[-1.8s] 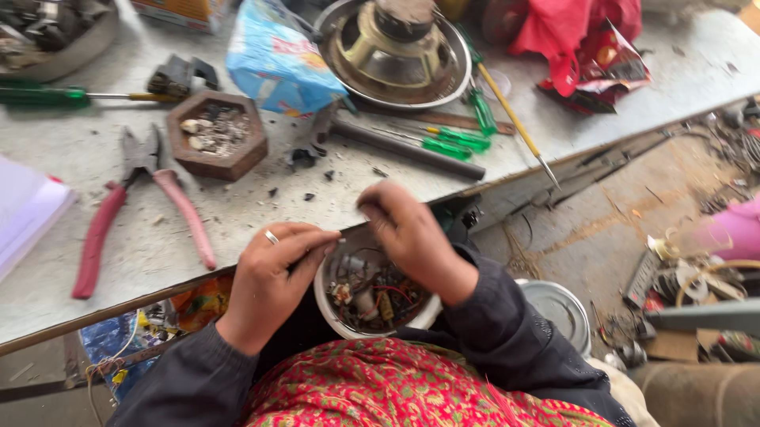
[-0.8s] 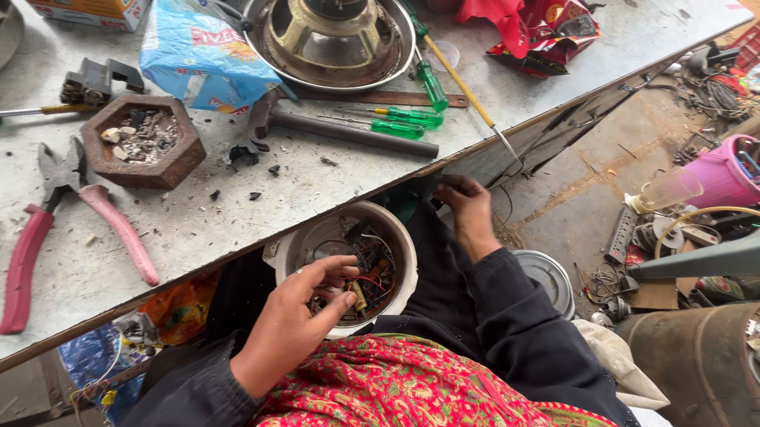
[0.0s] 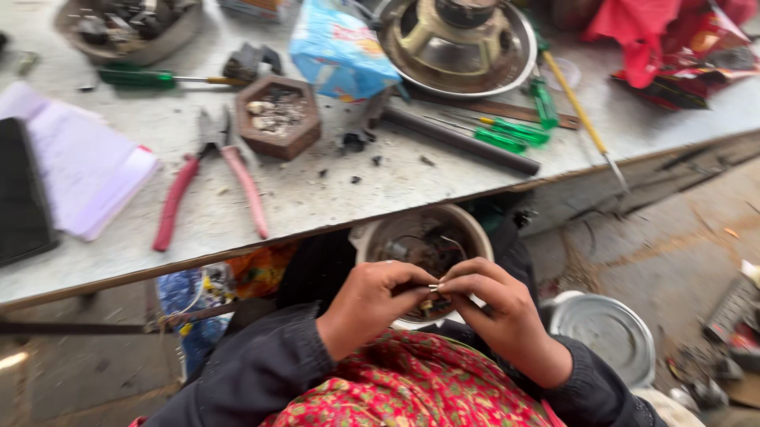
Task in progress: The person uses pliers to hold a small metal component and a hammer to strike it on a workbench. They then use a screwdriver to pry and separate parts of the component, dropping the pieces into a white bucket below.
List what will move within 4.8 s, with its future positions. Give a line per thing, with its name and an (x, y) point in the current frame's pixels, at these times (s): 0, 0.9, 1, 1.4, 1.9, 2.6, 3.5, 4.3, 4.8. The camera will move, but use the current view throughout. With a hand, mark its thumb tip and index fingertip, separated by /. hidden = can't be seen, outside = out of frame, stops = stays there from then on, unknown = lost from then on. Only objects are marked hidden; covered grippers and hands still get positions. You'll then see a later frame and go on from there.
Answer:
small metal component: (426, 160) (426, 160) (426, 160) (426, 160) (436, 178) (434, 271) (333, 144) (370, 204) (396, 215)
tiny pale metal piece: (435, 286) outside outside hidden hidden hidden hidden hidden hidden
left hand: (429, 294)/(432, 277) outside outside outside (414, 216)/(416, 191) (428, 280)/(431, 267) (315, 151)/(314, 142) (345, 208)/(343, 185) (184, 185)/(158, 184)
right hand: (453, 298)/(446, 287) (496, 239)/(496, 218) (499, 241)/(499, 220) (507, 234)/(504, 213) (448, 178)/(453, 171) (446, 276)/(441, 267) (473, 207)/(478, 183) (383, 210)/(376, 200) (405, 223)/(396, 218)

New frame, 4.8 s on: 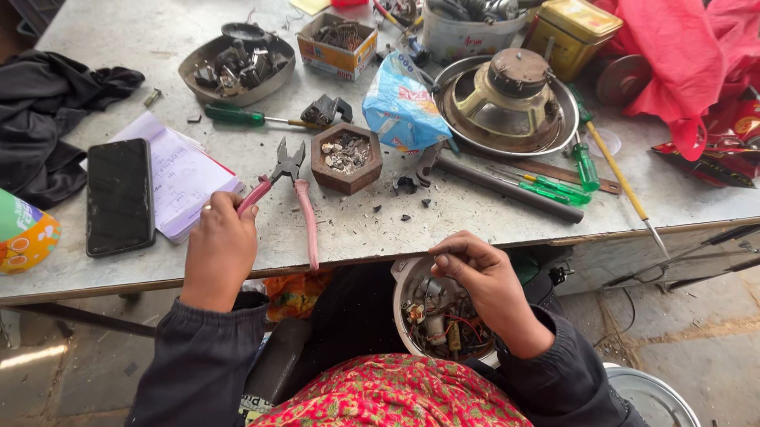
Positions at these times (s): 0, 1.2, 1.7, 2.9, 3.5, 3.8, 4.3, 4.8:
dark-handled claw hammer: (489, 183) (489, 183) (489, 183) (489, 183) (482, 179) (483, 181) (486, 182) (451, 172)
pliers with red-pink handles: (281, 192) (424, 331) (434, 342) (441, 350) (313, 256) (303, 252) (292, 229) (291, 232)
small metal component: (432, 253) (470, 291) (491, 300) (483, 315) (335, 183) (350, 187) (348, 180) (347, 179)
left hand: (254, 207)/(234, 204) (397, 384)/(416, 372) (404, 397)/(424, 370) (411, 401)/(419, 356) (324, 292)/(333, 278) (309, 259)/(326, 288) (311, 235)/(307, 269) (310, 244)/(297, 271)
right hand: (441, 260)/(434, 254) (484, 307)/(476, 290) (503, 313)/(500, 300) (500, 319)/(488, 311) (516, 222)/(519, 193) (506, 212)/(511, 180) (509, 203)/(509, 177) (473, 221)/(469, 187)

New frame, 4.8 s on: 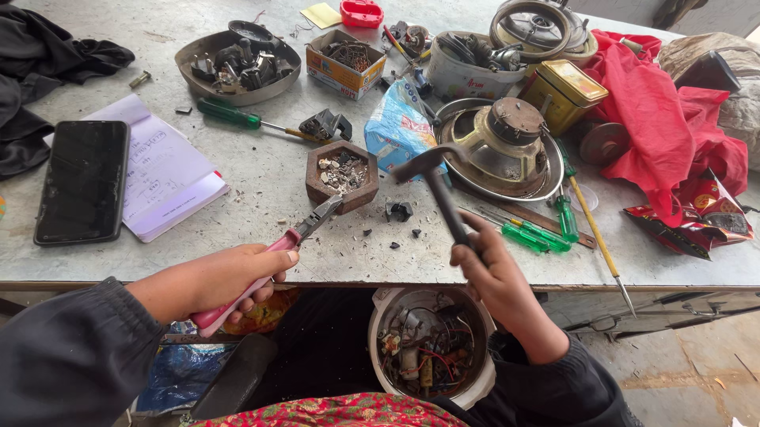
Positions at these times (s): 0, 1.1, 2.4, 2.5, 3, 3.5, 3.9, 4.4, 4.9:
dark-handled claw hammer: (444, 202) (402, 164) (465, 224) stops
pliers with red-pink handles: (283, 246) (274, 253) (284, 302) (286, 316) (310, 340) (314, 341) (319, 348) (346, 398) (350, 383)
small metal component: (341, 195) (333, 197) hidden hidden hidden (349, 191) (385, 270) (403, 303) (410, 330)
left hand: (293, 256)/(274, 282) (288, 263)/(267, 286) (284, 342)/(290, 313) (292, 352)/(295, 326) (304, 389)/(324, 360) (308, 385)/(334, 357) (313, 400)/(333, 374) outside/(361, 417) (348, 418)/(363, 404)
right hand: (459, 253)/(458, 219) (427, 235)/(428, 180) (386, 224)/(368, 200) (370, 215)/(345, 189) (360, 208)/(358, 197) (368, 185)/(360, 182) (395, 279)/(381, 250) (408, 310)/(406, 297) (421, 339)/(424, 324)

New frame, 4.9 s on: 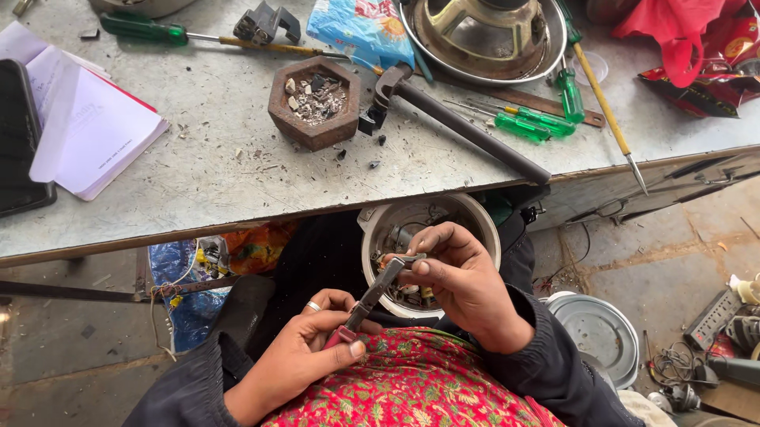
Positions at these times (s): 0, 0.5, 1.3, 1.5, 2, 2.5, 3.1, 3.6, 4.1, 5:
dark-handled claw hammer: (456, 125) (456, 125) (456, 125) (456, 125) (456, 125) (452, 128) (436, 123) (382, 163) (376, 150) (396, 101)
pliers with red-pink handles: (356, 318) (380, 307) (381, 301) (382, 300) (379, 299) (296, 247) (263, 212) stops
small metal component: (412, 257) (434, 251) (426, 246) (426, 245) (424, 241) (328, 156) (303, 132) (300, 128) (297, 130) (293, 124)
left hand: (359, 351)/(373, 335) (391, 336)/(404, 319) (388, 328)/(393, 299) (388, 330)/(389, 298) (392, 316)/(404, 307) (320, 263)/(310, 278) (292, 210)/(279, 245) (296, 198)/(285, 239) stops
right hand: (424, 265)/(426, 249) (444, 264)/(455, 251) (431, 258)/(443, 245) (430, 256)/(441, 245) (429, 251)/(436, 241) (460, 189)/(473, 147) (473, 165)/(475, 119) (409, 213)/(399, 157) (413, 207)/(397, 142) (410, 199)/(419, 132)

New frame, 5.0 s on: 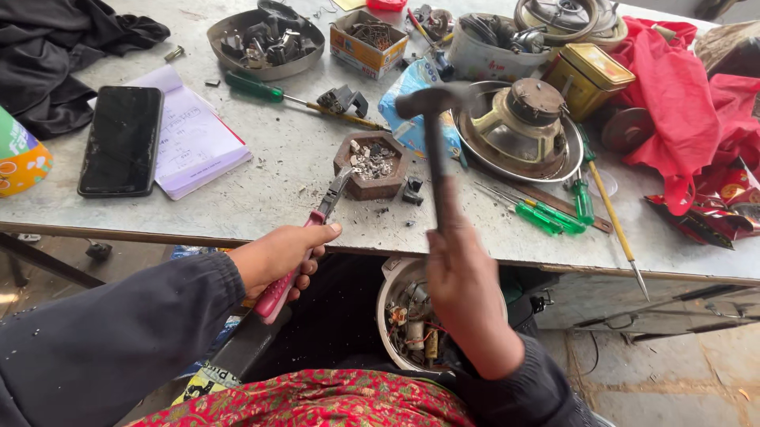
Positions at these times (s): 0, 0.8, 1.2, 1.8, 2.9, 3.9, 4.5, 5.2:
dark-handled claw hammer: (437, 166) (451, 189) (478, 214) (468, 195) (408, 211) (428, 164) (409, 200) (477, 205)
pliers with red-pink handles: (309, 231) (309, 228) (333, 262) (315, 231) (317, 233) (321, 241) (322, 256) (333, 299)
small metal component: (351, 170) (355, 167) (392, 187) (370, 165) (363, 174) (359, 175) hidden hidden
left hand: (337, 228)/(317, 257) (334, 226)/(317, 251) (347, 273)/(339, 290) (338, 235)/(324, 255) (341, 243)/(320, 263) (344, 251)/(330, 269) (345, 264)/(329, 282) (345, 319)/(367, 310)
right hand: (434, 243)/(451, 191) (457, 235)/(469, 187) (496, 245)/(494, 209) (484, 238)/(484, 194) (433, 262)/(423, 213) (454, 236)/(450, 196) (428, 243)/(421, 206) (472, 212)/(467, 189)

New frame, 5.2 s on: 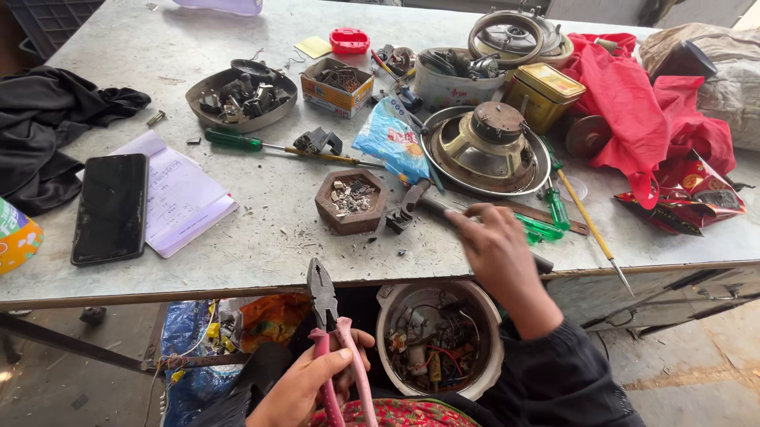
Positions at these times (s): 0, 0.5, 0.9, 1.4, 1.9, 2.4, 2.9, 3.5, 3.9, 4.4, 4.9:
pliers with red-pink handles: (332, 334) (358, 352) (348, 344) (347, 343) (339, 349) (358, 365) (362, 371) (363, 374) (364, 373) (356, 365) (348, 378)
small metal component: hidden hidden hidden hidden (376, 235) (410, 303) (403, 314) (405, 319) (407, 319) (413, 340) (413, 378)
left hand: (347, 354)/(367, 341) (362, 389)/(377, 341) (354, 377)/(368, 340) (351, 375)/(364, 339) (345, 381)/(359, 343) (355, 399)/(376, 345) (363, 401)/(378, 349) (372, 397)/(369, 352) (372, 397)/(366, 354) (350, 387)/(347, 346) (332, 387)/(340, 343)
right hand: (456, 232)/(448, 211) (347, 222)/(345, 206) (348, 216)/(350, 202) (346, 208)/(348, 197) (392, 237)/(384, 231) (421, 315)/(422, 300) (403, 333)/(409, 315) (403, 334)/(408, 316) (406, 337)/(413, 319) (404, 347)/(407, 323) (405, 383)/(395, 358)

